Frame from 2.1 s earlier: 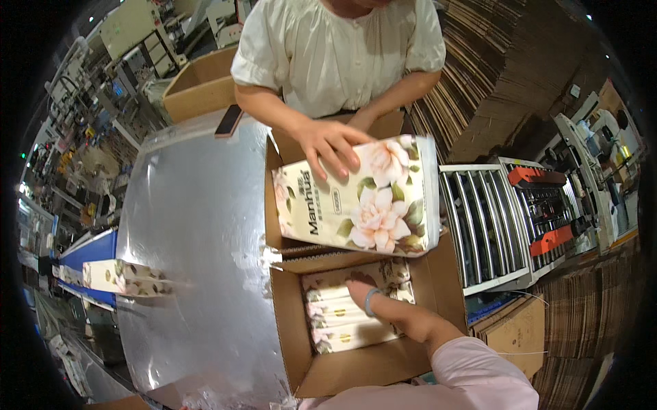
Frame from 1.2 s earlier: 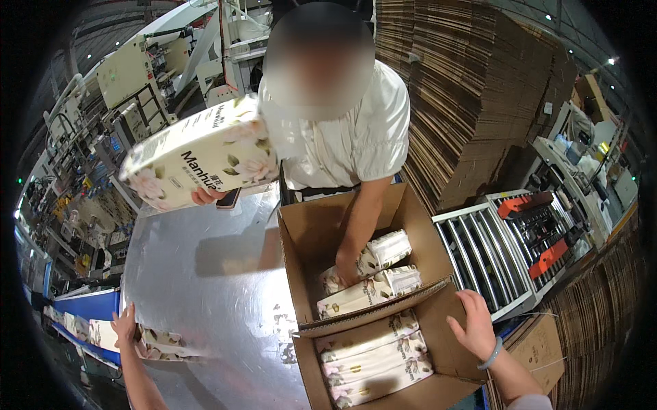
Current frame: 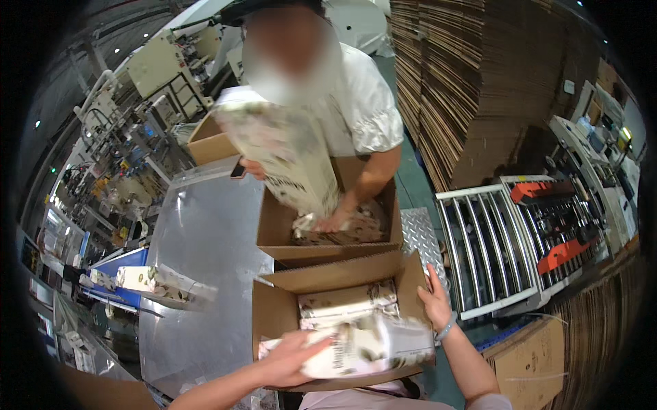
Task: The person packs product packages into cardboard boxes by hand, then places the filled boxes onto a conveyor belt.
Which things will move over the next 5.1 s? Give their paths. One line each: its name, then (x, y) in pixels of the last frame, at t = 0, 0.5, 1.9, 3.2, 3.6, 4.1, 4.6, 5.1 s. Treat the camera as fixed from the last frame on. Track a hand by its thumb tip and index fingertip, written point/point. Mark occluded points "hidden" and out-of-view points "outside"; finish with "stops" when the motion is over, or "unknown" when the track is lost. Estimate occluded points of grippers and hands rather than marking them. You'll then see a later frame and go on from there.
floral tissue pack: (159, 284) (159, 284) (234, 290) (354, 317) (356, 321) (346, 314) (346, 314) hidden
floral tissue pack: (103, 279) (103, 279) (176, 265) (361, 281) (348, 288) (348, 288) hidden hidden
left hand: (319, 373)/(336, 347) (175, 258)/(164, 253) (192, 297)/(186, 280) (364, 286)/(365, 268) (343, 321)/(342, 301) (341, 342)/(326, 315) (342, 315)/(334, 286) (330, 353)/(330, 332)
right hand: (416, 292)/(423, 268) (397, 287)/(408, 263) (223, 290)/(242, 276) (349, 351)/(364, 346) (374, 331)/(380, 299) (394, 389)/(391, 337) (424, 293)/(428, 285) (415, 305)/(418, 312)

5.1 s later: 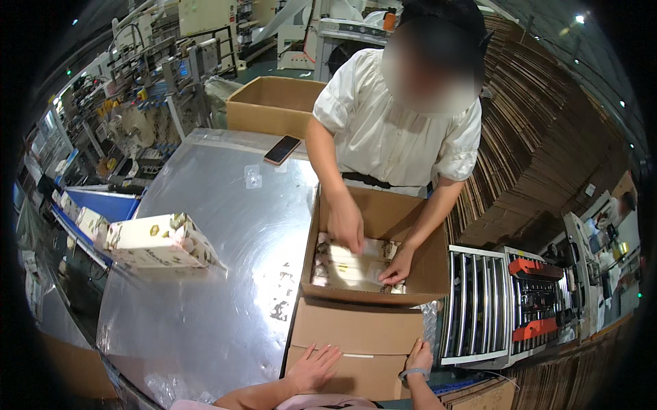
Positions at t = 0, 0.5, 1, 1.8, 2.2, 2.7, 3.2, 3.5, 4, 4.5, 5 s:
brown cardboard box: (357, 348) (346, 349) (339, 353) (333, 352) (334, 352) (337, 349) (340, 349) (338, 351) (344, 348) (497, 301) (526, 274)
left hand: (335, 374)/(339, 353) (321, 379)/(326, 359) (314, 381)/(319, 361) (307, 381)/(313, 361) (311, 379)/(315, 360) (316, 379)/(319, 358) (310, 378)/(316, 362) (312, 380)/(316, 360) (291, 344)/(280, 325) (453, 320)/(435, 310) (507, 270)/(503, 260)
right hand: (420, 340)/(420, 347) (405, 347)/(413, 351) (402, 349)/(409, 356) (398, 349)/(405, 354) (401, 348)/(408, 352) (403, 346)/(411, 350) (404, 347)/(416, 349) (404, 348)/(413, 351) (417, 338)/(413, 344) (521, 265)/(520, 268) (544, 263)/(549, 257)

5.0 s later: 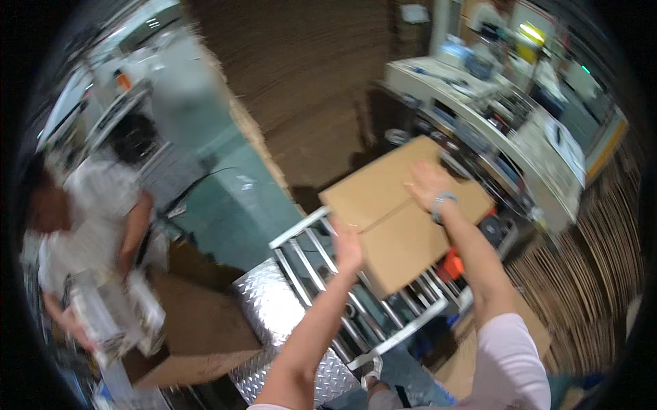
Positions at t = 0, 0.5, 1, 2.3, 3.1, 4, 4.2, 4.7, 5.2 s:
brown cardboard box: (402, 213) (462, 201) (462, 201) hidden hidden hidden hidden hidden hidden
brown cardboard box: (495, 358) (495, 358) (495, 358) (494, 369) (255, 389) (243, 389) (238, 376) (304, 341) (276, 355)
left hand: (357, 235)/(347, 224) outside (276, 409)/(275, 409) outside (167, 409)/(144, 392) (185, 394)/(187, 376) (201, 407)/(208, 387) (230, 377)/(226, 375) outside/(276, 404)
right hand: (419, 184)/(428, 166) (376, 382)/(384, 366) outside outside outside outside outside (330, 355)/(327, 335) (321, 352)/(317, 351)

